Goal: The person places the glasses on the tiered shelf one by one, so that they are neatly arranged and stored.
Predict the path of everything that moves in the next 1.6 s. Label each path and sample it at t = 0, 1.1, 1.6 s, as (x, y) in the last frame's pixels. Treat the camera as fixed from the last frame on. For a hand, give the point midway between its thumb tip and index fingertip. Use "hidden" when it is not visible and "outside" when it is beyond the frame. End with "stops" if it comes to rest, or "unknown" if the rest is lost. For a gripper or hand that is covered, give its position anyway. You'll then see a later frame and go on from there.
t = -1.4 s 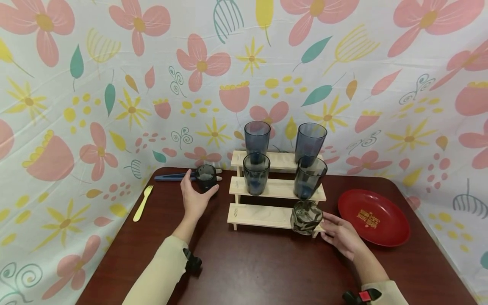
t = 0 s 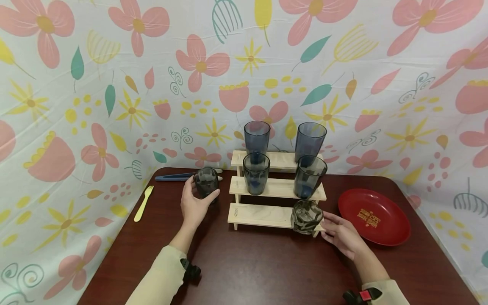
small dark gray glass: (206, 182) (246, 200) (256, 204)
left hand: (215, 182) (256, 201) (266, 203)

